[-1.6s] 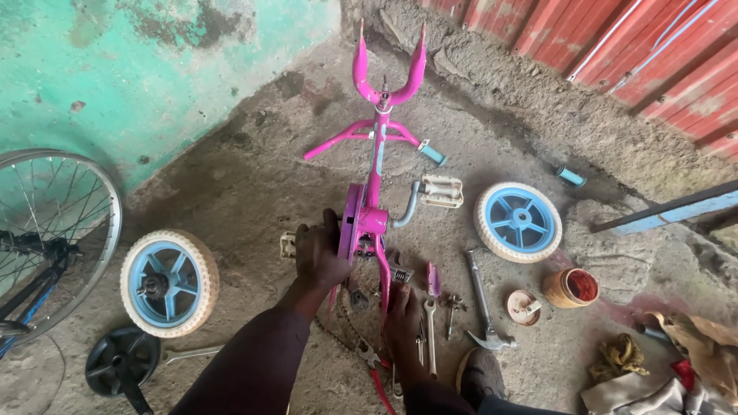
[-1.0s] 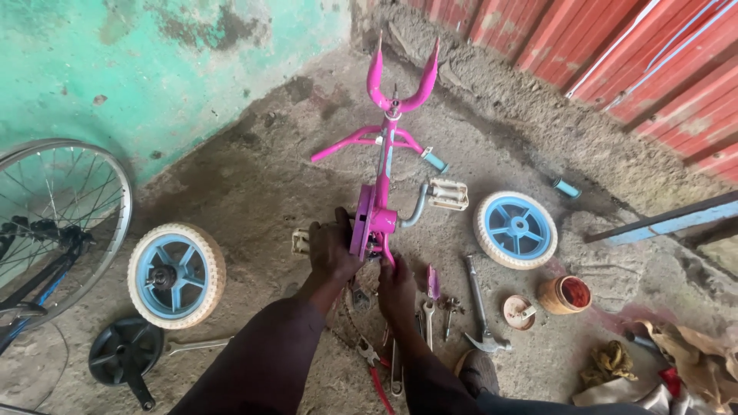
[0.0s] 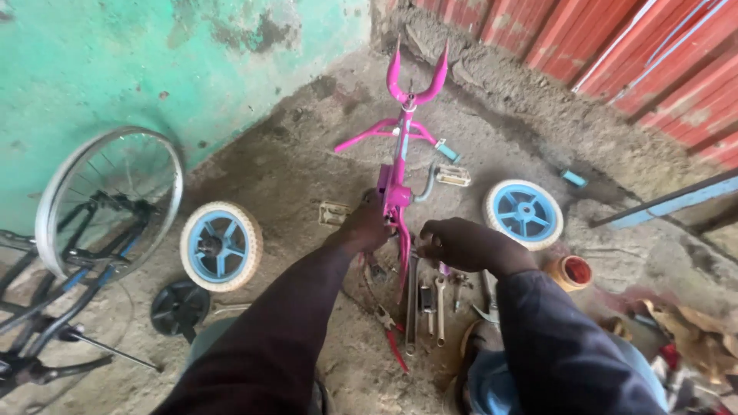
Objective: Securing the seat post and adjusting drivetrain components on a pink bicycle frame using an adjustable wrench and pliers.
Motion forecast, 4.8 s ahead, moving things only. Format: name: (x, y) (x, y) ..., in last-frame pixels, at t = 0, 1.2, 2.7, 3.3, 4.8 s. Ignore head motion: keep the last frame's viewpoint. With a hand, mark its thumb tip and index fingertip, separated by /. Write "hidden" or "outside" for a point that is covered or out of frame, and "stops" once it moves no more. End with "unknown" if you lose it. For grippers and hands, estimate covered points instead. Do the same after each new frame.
left hand: (394, 225)/(370, 201) (388, 243)/(381, 220) (393, 205)/(382, 202) (386, 215)/(377, 196) (386, 185)/(371, 174)
right hand: (427, 250)/(429, 238) (431, 242)/(438, 216) (443, 209)/(451, 191) (456, 212)/(457, 198) (426, 329)/(432, 309)

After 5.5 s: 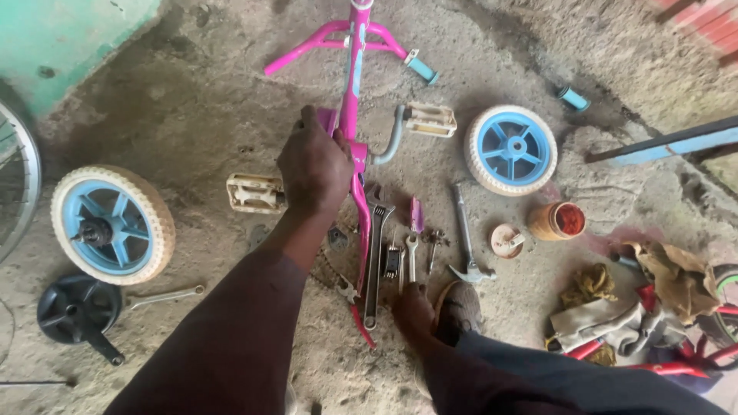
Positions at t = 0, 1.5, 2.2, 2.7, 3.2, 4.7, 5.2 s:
pink bicycle frame with crank and pedals: (348, 129) (350, 111) (353, 112) stops
large adjustable wrench: (374, 263) (401, 236) (415, 208) (407, 200) (424, 233) (418, 222) (441, 224)
right hand: (398, 298)/(405, 300) (379, 298)/(385, 290) (393, 266)/(380, 291) (404, 263)/(389, 291) (430, 256)/(392, 263) (415, 196)/(401, 221) (434, 189)/(413, 203)

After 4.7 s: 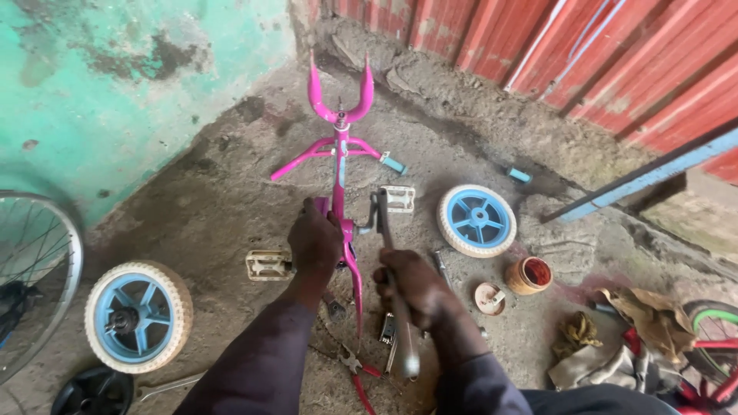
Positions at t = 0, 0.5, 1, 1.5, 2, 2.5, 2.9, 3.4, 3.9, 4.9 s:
large adjustable wrench: (393, 271) (384, 281) (347, 289) (334, 299) (336, 303) (337, 306) (351, 302) (360, 295) (348, 300) (349, 302)
right hand: (385, 249)/(378, 269) (400, 243)/(387, 257) (386, 244)/(378, 256) (394, 239)/(377, 271) (397, 243)/(384, 278) (393, 251)/(384, 277) (395, 255)/(388, 265) (390, 235)/(389, 236) (385, 237)/(380, 245) (384, 247)/(380, 267)

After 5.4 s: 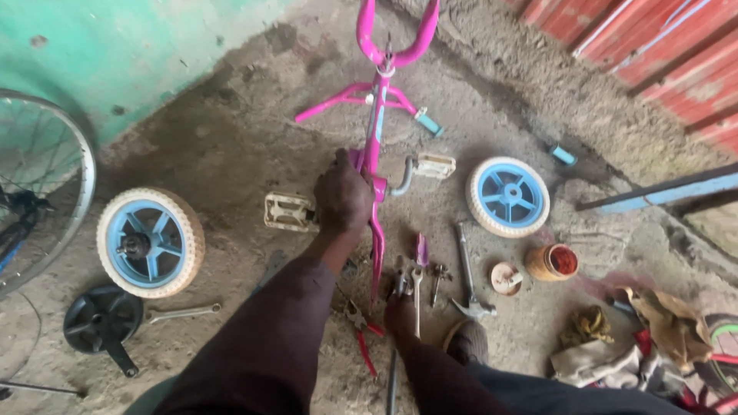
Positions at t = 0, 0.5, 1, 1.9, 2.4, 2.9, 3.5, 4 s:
large adjustable wrench: (395, 340) (372, 324) stops
silver combination spanner: (416, 302) (415, 293) (424, 279) (422, 183) (419, 186) (421, 189) (416, 207) (411, 193)
left hand: (365, 173)/(348, 162) (361, 170)/(345, 158) (366, 175)/(351, 163) (370, 177)/(354, 169) (368, 178)/(353, 168) (367, 180)/(349, 172) (366, 194)/(345, 194) (367, 183)/(354, 192)
right hand: (390, 305)/(395, 309) (413, 307)/(415, 311) (413, 306)/(413, 311) (425, 202)/(423, 203) (414, 210)/(407, 206) (423, 209)/(403, 217) (492, 138)/(522, 112) (408, 197)/(449, 188)

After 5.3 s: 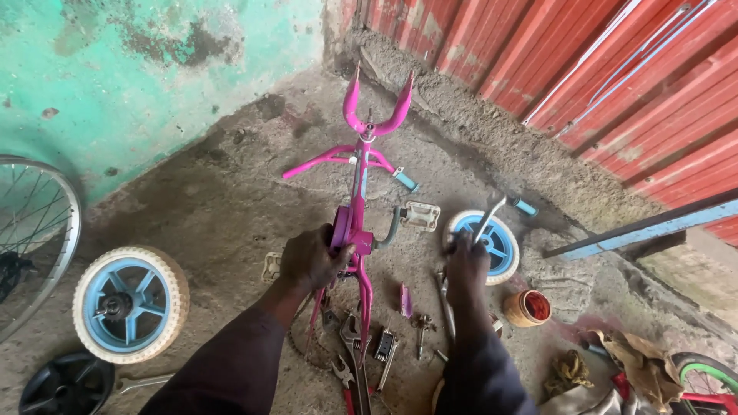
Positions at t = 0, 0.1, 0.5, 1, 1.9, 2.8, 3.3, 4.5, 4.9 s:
silver combination spanner: (484, 222) (470, 203) (464, 237) (430, 267) (419, 286) (399, 251) (404, 248) (394, 238) (396, 238)
left hand: (354, 248)/(332, 245) (354, 249)/(333, 244) (353, 249)/(328, 210) (356, 250)/(334, 220) (322, 174)/(312, 200) (317, 205)/(316, 212) (317, 204)/(313, 209) (319, 217)/(318, 228) (329, 229)/(321, 236)
right hand: (467, 232)/(447, 249) (466, 213)/(448, 218) (449, 249)/(436, 261) (435, 281)/(433, 276) (443, 285)/(437, 278) (413, 238)/(404, 237) (415, 230)/(411, 233) (411, 190)/(399, 190) (414, 175)/(400, 192)

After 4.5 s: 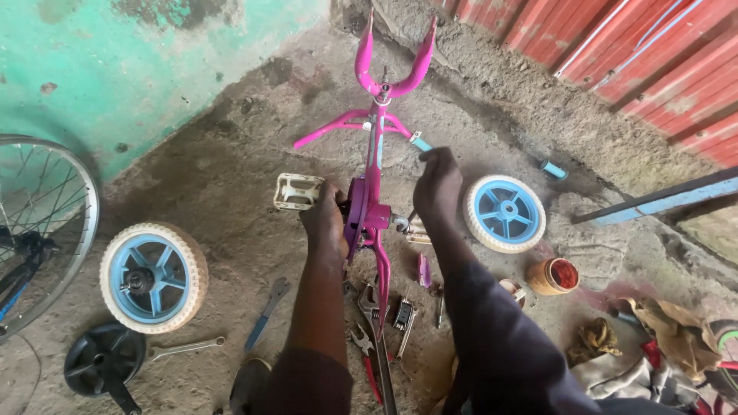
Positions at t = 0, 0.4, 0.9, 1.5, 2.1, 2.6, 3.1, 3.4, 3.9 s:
pink bicycle frame with crank and pedals: (372, 190) (380, 193) (372, 187) (384, 229) (375, 189) (380, 195) (379, 192) (378, 191) (386, 180)
silver combination spanner: (415, 211) (417, 211) (413, 210) (405, 217) (398, 222) (400, 278) (415, 264) (423, 206) hidden
left hand: (336, 191)/(335, 202) (346, 203)/(338, 210) (335, 188)/(330, 206) (342, 238)/(339, 231) (335, 197)/(328, 201) (333, 193)/(320, 190) (339, 182)/(326, 182) (340, 188)/(334, 191) (342, 185)/(334, 191)
right hand: (434, 159)/(421, 159) (437, 142)/(421, 162) (425, 149)/(416, 165) (396, 207)/(397, 207) (392, 200)/(391, 204) (396, 293)/(384, 305) (418, 285)/(418, 282) (429, 169)/(426, 171) (430, 256)/(416, 268)

